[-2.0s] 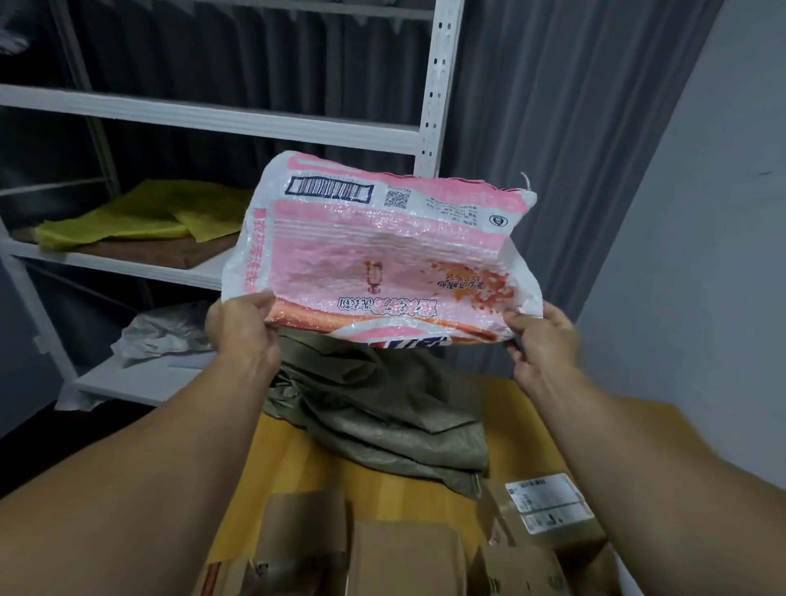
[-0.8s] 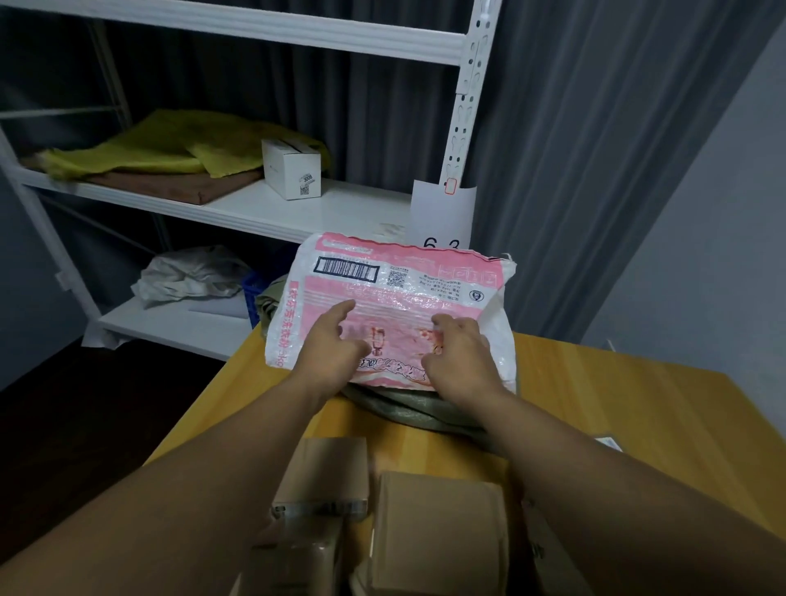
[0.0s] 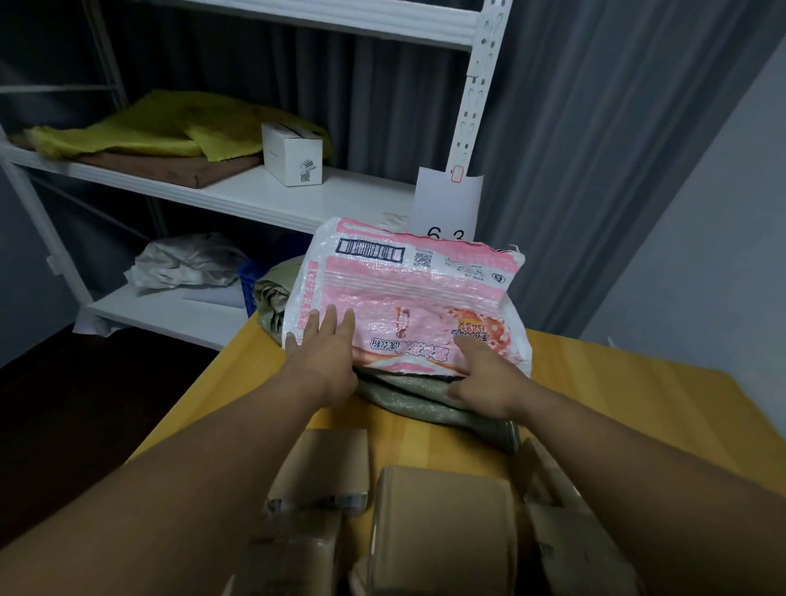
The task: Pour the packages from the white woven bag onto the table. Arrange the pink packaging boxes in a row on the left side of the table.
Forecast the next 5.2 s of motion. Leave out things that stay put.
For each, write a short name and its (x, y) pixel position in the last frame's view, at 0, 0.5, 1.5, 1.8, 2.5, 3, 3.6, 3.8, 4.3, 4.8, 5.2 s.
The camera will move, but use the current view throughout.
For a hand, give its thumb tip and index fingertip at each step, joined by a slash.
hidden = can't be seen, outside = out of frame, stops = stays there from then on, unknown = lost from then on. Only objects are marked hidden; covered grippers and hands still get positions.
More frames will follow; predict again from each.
left hand: (340, 368)/(345, 305) (393, 378)/(389, 272) unknown
right hand: (448, 386)/(455, 330) (502, 398)/(489, 329) unknown

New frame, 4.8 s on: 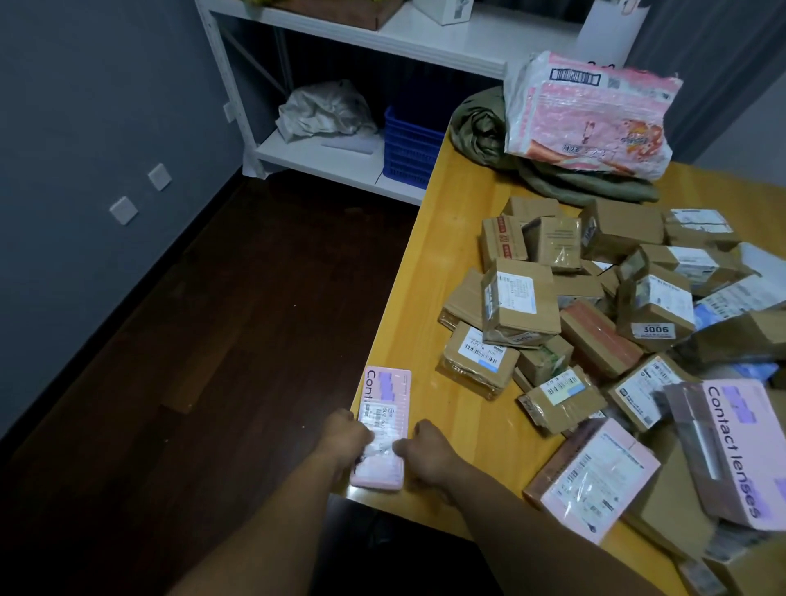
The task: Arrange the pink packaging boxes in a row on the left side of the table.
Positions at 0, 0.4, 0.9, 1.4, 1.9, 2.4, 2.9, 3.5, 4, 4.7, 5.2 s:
pink contact lens box: (382, 428) (368, 441) (362, 443) (356, 439) (356, 439) (356, 439) (368, 442) (365, 440) (363, 446) (362, 435) (362, 435)
pink contact lens box: (594, 479) (594, 479) (594, 479) (591, 476) (588, 482) (555, 465) (444, 462) (416, 455) (413, 460) (421, 459) (421, 459)
pink contact lens box: (734, 452) (734, 452) (734, 452) (734, 452) (734, 452) (734, 452) (734, 452) (734, 452) (734, 452) (737, 443) (702, 439)
left hand: (366, 441)/(366, 429) (340, 456)/(353, 440) (337, 435)/(335, 415) (461, 402)/(458, 382) (483, 446)/(467, 416) (434, 424)/(425, 389) (345, 440)/(334, 411) (346, 452)/(349, 434) (359, 427)/(349, 405) (594, 382)/(583, 356) (622, 409)/(612, 372)
right hand: (400, 446)/(409, 439) (380, 469)/(373, 455) (396, 455)/(409, 452) (551, 478)/(560, 427) (591, 507)/(568, 438) (554, 486)/(538, 420) (418, 447)/(476, 438) (420, 469)/(446, 444) (421, 455)/(451, 441) (666, 415)/(702, 403) (703, 448)/(771, 409)

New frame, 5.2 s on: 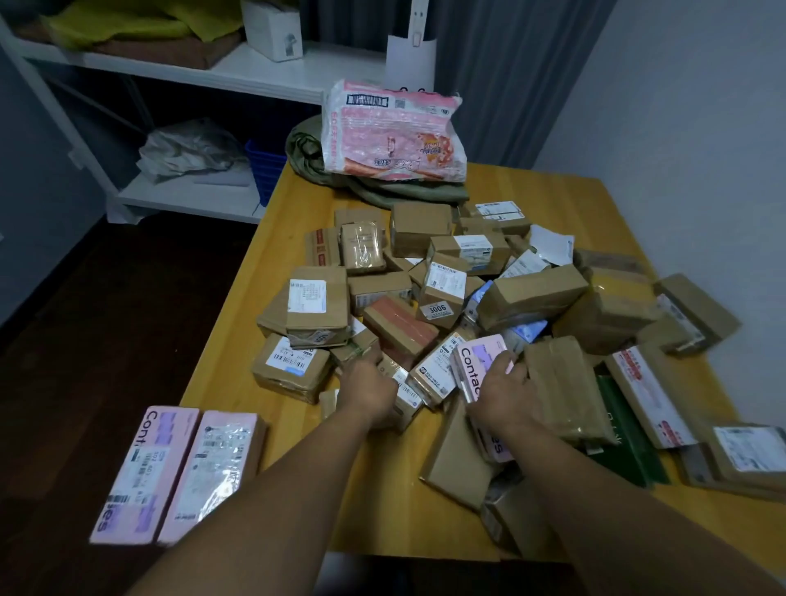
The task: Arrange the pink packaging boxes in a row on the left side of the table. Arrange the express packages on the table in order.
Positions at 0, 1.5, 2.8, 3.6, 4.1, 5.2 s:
pink contact lens box: (489, 396) (234, 406) (274, 463) (268, 479) stops
brown box with handwritten 7936 label: (459, 455) (459, 455) (459, 455) (459, 455) (459, 455) (473, 441)
left hand: (385, 383)/(385, 351) (244, 411)/(235, 369) (178, 470)/(187, 424) (185, 477)/(191, 422) (296, 424)/(295, 382) (457, 462)/(447, 437)
right hand: (467, 403)/(513, 357) (254, 385)/(276, 310) (234, 486)/(311, 460) (247, 502)/(310, 476) (361, 456)/(407, 441) (463, 457)/(498, 444)

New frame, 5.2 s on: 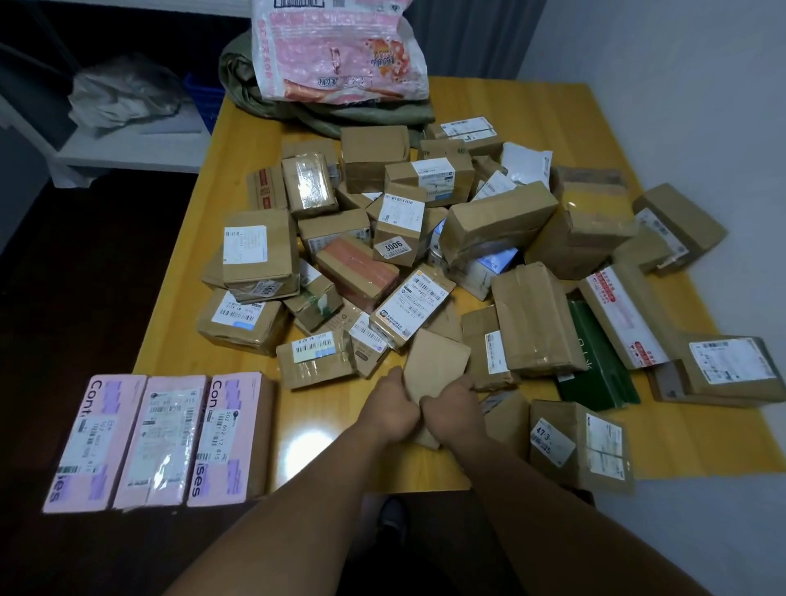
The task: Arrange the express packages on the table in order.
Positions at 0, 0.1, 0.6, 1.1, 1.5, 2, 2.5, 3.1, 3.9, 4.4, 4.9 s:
brown box with handwritten 7936 label: (434, 381) (433, 384) (382, 398) (286, 421) (273, 419) (268, 427) (266, 429) (284, 462) (283, 436) (280, 436) (290, 428)
left hand: (416, 403)/(408, 380) (417, 407)/(409, 388) (401, 425)/(362, 377) (275, 427)/(304, 413) (274, 393)/(298, 393) (283, 396)/(284, 386) (249, 368)/(254, 373) (224, 418)/(239, 407) (224, 420)/(237, 403) (222, 417)/(235, 405) (327, 374)/(330, 361)
right hand: (424, 398)/(463, 381) (422, 397)/(463, 381) (391, 393)/(416, 386) (327, 407)/(341, 411) (261, 414)/(333, 400) (304, 414)/(324, 351) (307, 448)/(329, 369) (258, 475)/(342, 457) (283, 444)/(327, 429) (300, 441)/(330, 422) (386, 409)/(414, 392)

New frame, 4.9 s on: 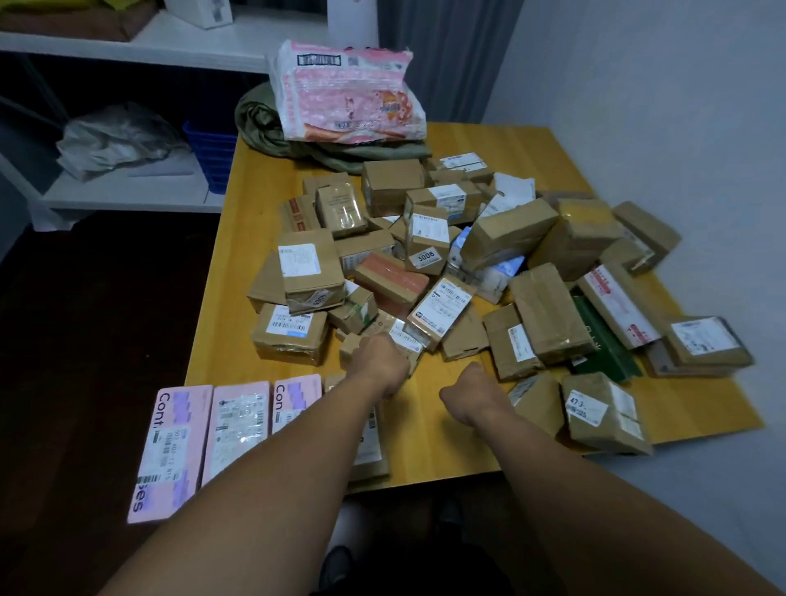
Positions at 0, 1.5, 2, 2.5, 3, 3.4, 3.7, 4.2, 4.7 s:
large taped brown box with white label: (549, 313) (572, 291) (543, 287) (449, 326) (447, 361) (442, 394) (451, 427) (429, 413) (424, 412)
left hand: (399, 361)/(397, 352) (561, 286)/(569, 290) (503, 281)/(523, 291) (425, 333)/(436, 338) (426, 373)/(427, 369) (366, 393)/(365, 396) (371, 392)/(375, 401) (362, 396)/(360, 399) (358, 400)/(361, 398)
right hand: (452, 389)/(469, 375) (570, 286)/(588, 287) (508, 308)/(569, 282) (476, 332)/(469, 327) (448, 372)/(452, 372) (449, 416)/(449, 408) (467, 439)/(458, 432) (442, 421)/(436, 423) (442, 416)/(439, 425)

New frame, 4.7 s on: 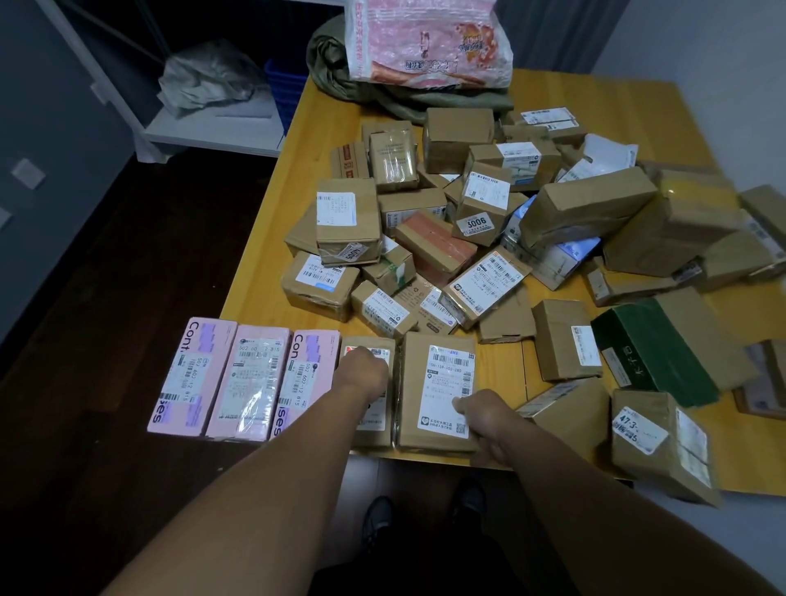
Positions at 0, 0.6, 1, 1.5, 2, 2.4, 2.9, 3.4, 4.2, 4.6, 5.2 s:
brown box with 47-3 sticker: (663, 445) (663, 445) (663, 445) (663, 445) (663, 445) (663, 445) (663, 445) (678, 474) (676, 483) (741, 369) (732, 303)
small brown box with barcode stickers: (566, 417) (566, 417) (566, 417) (566, 417) (566, 417) (566, 417) (566, 417) (618, 418) (610, 377) (612, 295) (600, 278)
green and brown box: (672, 348) (672, 348) (672, 348) (672, 348) (672, 348) (672, 348) (672, 348) (672, 348) (672, 348) (655, 332) (649, 375)
left hand: (367, 367)/(372, 365) (412, 387)/(405, 368) (408, 391)/(408, 376) (474, 354)/(468, 341) (588, 344)/(569, 321) (649, 351)/(631, 330) (657, 356)/(641, 346) (633, 400)/(608, 359) (644, 366)/(574, 321) (638, 308)/(582, 253) (616, 271)/(572, 240)
right hand: (455, 402)/(451, 410) (464, 407)/(464, 403) (465, 410)/(463, 405) (510, 373)/(523, 368) (630, 362)/(637, 361) (692, 361)/(694, 356) (692, 415)/(705, 412) (655, 443)/(661, 400) (636, 450)/(662, 387) (665, 379)/(672, 297) (675, 333)/(653, 262)

